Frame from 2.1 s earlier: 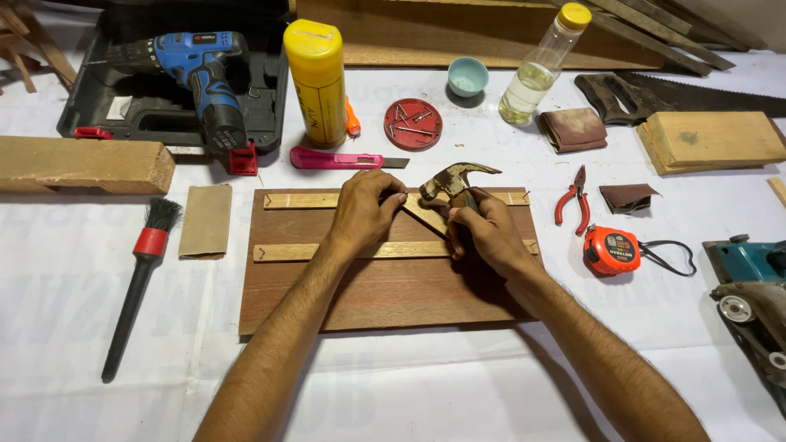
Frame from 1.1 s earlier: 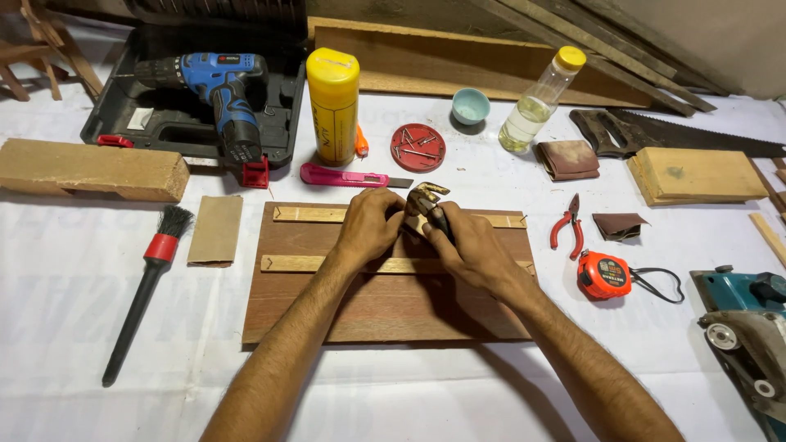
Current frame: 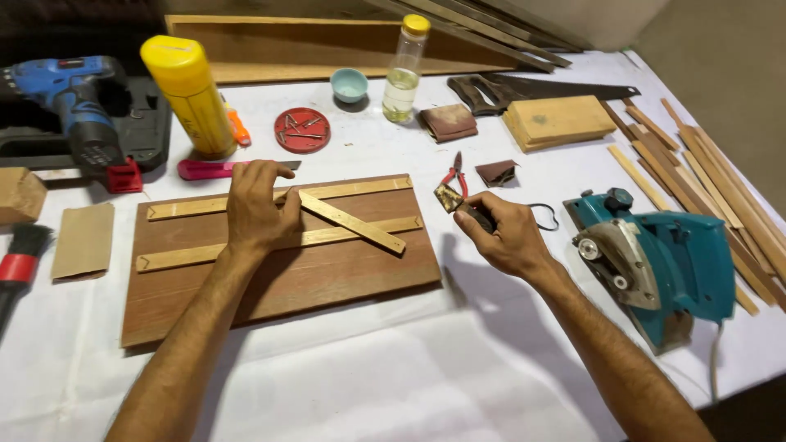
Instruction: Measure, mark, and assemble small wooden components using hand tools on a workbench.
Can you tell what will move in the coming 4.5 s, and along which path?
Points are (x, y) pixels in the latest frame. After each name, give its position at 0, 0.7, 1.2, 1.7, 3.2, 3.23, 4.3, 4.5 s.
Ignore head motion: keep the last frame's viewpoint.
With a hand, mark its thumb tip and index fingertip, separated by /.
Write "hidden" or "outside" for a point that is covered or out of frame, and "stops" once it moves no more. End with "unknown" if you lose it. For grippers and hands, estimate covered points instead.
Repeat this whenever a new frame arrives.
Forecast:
claw hammer with black handle: (468, 211) (498, 279) (507, 258) stops
short light wooden strip: (349, 221) (349, 221) (351, 210) (352, 214) (342, 205) (343, 206) (352, 206) (352, 206)
left hand: (293, 190)/(287, 177) (470, 276)/(469, 255) (364, 246)/(359, 234) (352, 246)/(349, 232) (348, 238)/(343, 222) (350, 239)/(344, 224) (310, 123)/(310, 123) (309, 125)/(309, 128)
right hand: (459, 215)/(463, 211) (503, 287)/(513, 267) (393, 239)/(398, 216) (384, 234)/(381, 215) (375, 229)/(387, 218) (376, 229)/(387, 217) (345, 146)/(348, 128) (343, 147)/(349, 131)

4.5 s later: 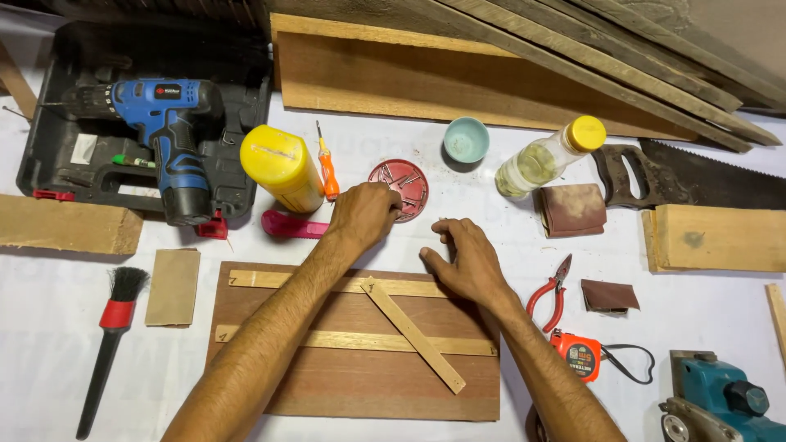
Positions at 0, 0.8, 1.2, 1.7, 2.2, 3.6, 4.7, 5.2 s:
claw hammer with black handle: (536, 427) (536, 427) (536, 427) (536, 427) outside (506, 361) (495, 399) (497, 392)
small metal nail: hidden hidden (454, 346) (525, 441) (567, 412) (425, 354) (426, 348) (414, 349)
left hand: (395, 209)/(395, 209) (397, 219)/(390, 212) (450, 355)/(439, 343) (528, 434)/(525, 424) (568, 419)/(562, 406) (426, 358)/(424, 350) (427, 353)/(421, 346) (419, 357)/(421, 344)
right hand: (424, 252)/(437, 229) (433, 245)/(440, 227) (458, 353)/(464, 341) outside outside (484, 390)/(496, 391) (471, 420)/(487, 403) (480, 411)/(498, 405)

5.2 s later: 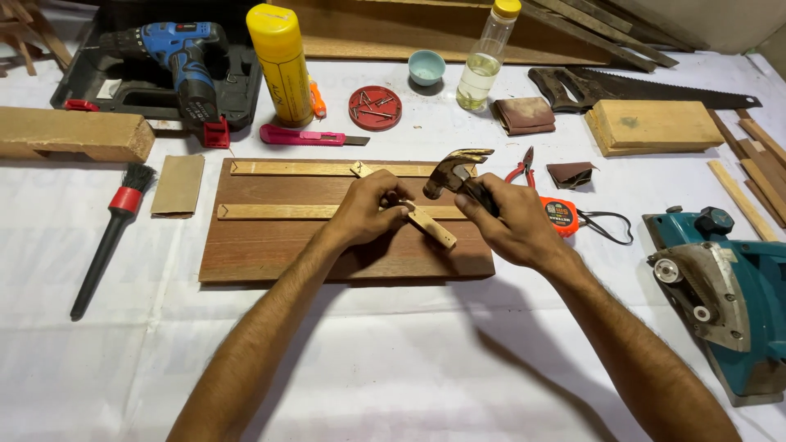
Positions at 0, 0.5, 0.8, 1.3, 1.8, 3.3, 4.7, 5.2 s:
claw hammer with black handle: (472, 188) (477, 177) (465, 188) (454, 198) (452, 201) (574, 283) stops
folded tan-backed sandpaper: (178, 185) (178, 185) (178, 185) (178, 185) (178, 185) (178, 185) (155, 177) (208, 163)
left hand: (410, 211)/(410, 200) (403, 207)/(399, 200) (403, 205)/(399, 200) (402, 205)/(396, 200) (395, 207)/(392, 201) (406, 239)/(405, 216) (180, 202)/(144, 185) (187, 171)/(179, 151)
right hand: (461, 200)/(476, 206) (462, 190)/(474, 194) (455, 196)/(460, 190) (447, 205)/(454, 203) (446, 210)/(457, 215) (419, 252)/(421, 197) (218, 213)/(233, 184) (254, 191)/(244, 120)

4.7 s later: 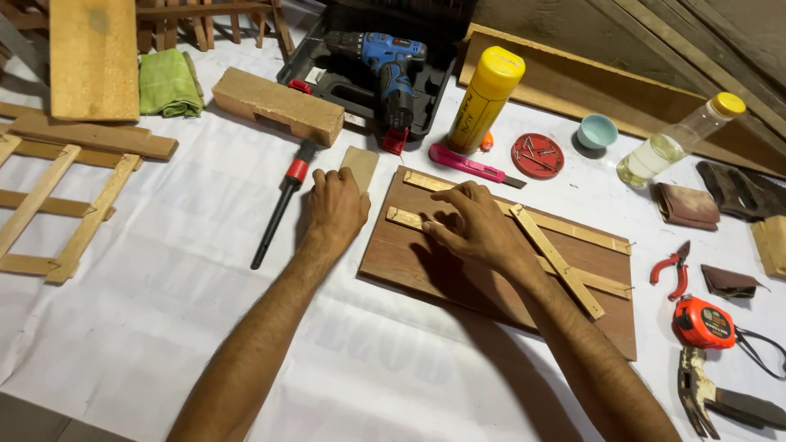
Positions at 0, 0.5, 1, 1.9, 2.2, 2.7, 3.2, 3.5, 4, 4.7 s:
folded tan-backed sandpaper: (356, 171) (465, 196) (585, 248) (568, 256) (568, 262) (557, 235) (568, 259) (562, 243) (559, 247) (550, 245)
left hand: (370, 199)/(344, 174) (435, 192)/(440, 175) (552, 249)/(580, 237) (536, 270)/(545, 250) (537, 283)/(546, 261) (522, 255)/(532, 236) (532, 275)/(542, 256) (528, 264)/(540, 244) (515, 257)/(533, 244) (512, 254)/(525, 242)
right hand: (426, 227)/(435, 201) (491, 228)/(506, 164) (583, 249)/(574, 231) (589, 273)/(557, 245) (583, 281)/(554, 255) (565, 254)/(541, 232) (577, 281)/(554, 253) (574, 266)/(546, 240) (559, 265)/(546, 245) (558, 269)/(539, 242)

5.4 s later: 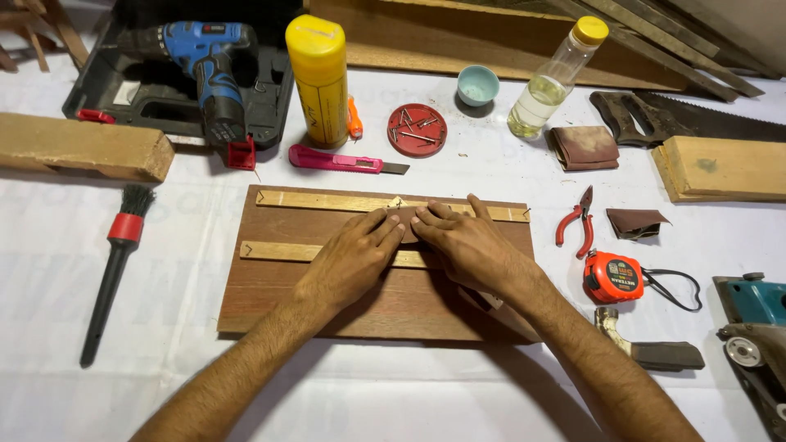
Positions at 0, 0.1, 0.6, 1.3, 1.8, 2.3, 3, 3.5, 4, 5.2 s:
folded tan-backed sandpaper: (407, 223) (408, 223) (396, 228) (403, 237) (407, 240) (403, 224) (233, 245) (100, 201) (146, 220) (149, 227)
left hand: (384, 249)/(398, 225) (387, 248)/(399, 224) (369, 253)/(385, 228) (376, 263)/(389, 237) (388, 267)/(395, 245) (381, 249)/(390, 226) (171, 230)/(175, 220) (76, 204)/(56, 174) (127, 234)/(128, 207) (343, 251)/(345, 231)
right hand: (446, 251)/(412, 221) (448, 248)/(417, 220) (433, 255)/(405, 226) (435, 262)/(415, 233) (442, 263)/(419, 239) (441, 254)/(414, 223) (264, 236)/(274, 238) (97, 227)/(125, 208) (150, 247)/(155, 226) (449, 261)/(467, 227)

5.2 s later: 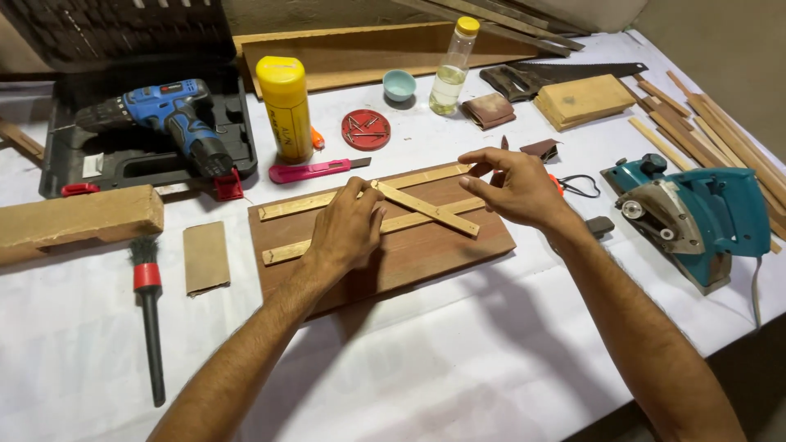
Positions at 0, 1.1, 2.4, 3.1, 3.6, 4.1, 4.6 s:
claw hammer with black handle: (587, 230) (536, 228) (467, 201) (510, 201) (545, 226) (559, 238) (559, 238)
orange tape measure: (555, 185) (555, 185) (555, 185) (555, 185) (555, 185) (535, 202) (524, 195)
left hand: (383, 211)/(377, 200) (474, 209)/(469, 179) (448, 227)/(420, 204) (448, 197)/(439, 185) (496, 188)/(493, 177) (506, 201)/(503, 192) (481, 212)/(472, 203)
right hand: (462, 183)/(461, 163) (545, 237)/(544, 218) (464, 198)/(453, 191) (509, 205)/(511, 203) (554, 234)/(540, 226) (549, 231)/(551, 221) (524, 215)/(524, 187)

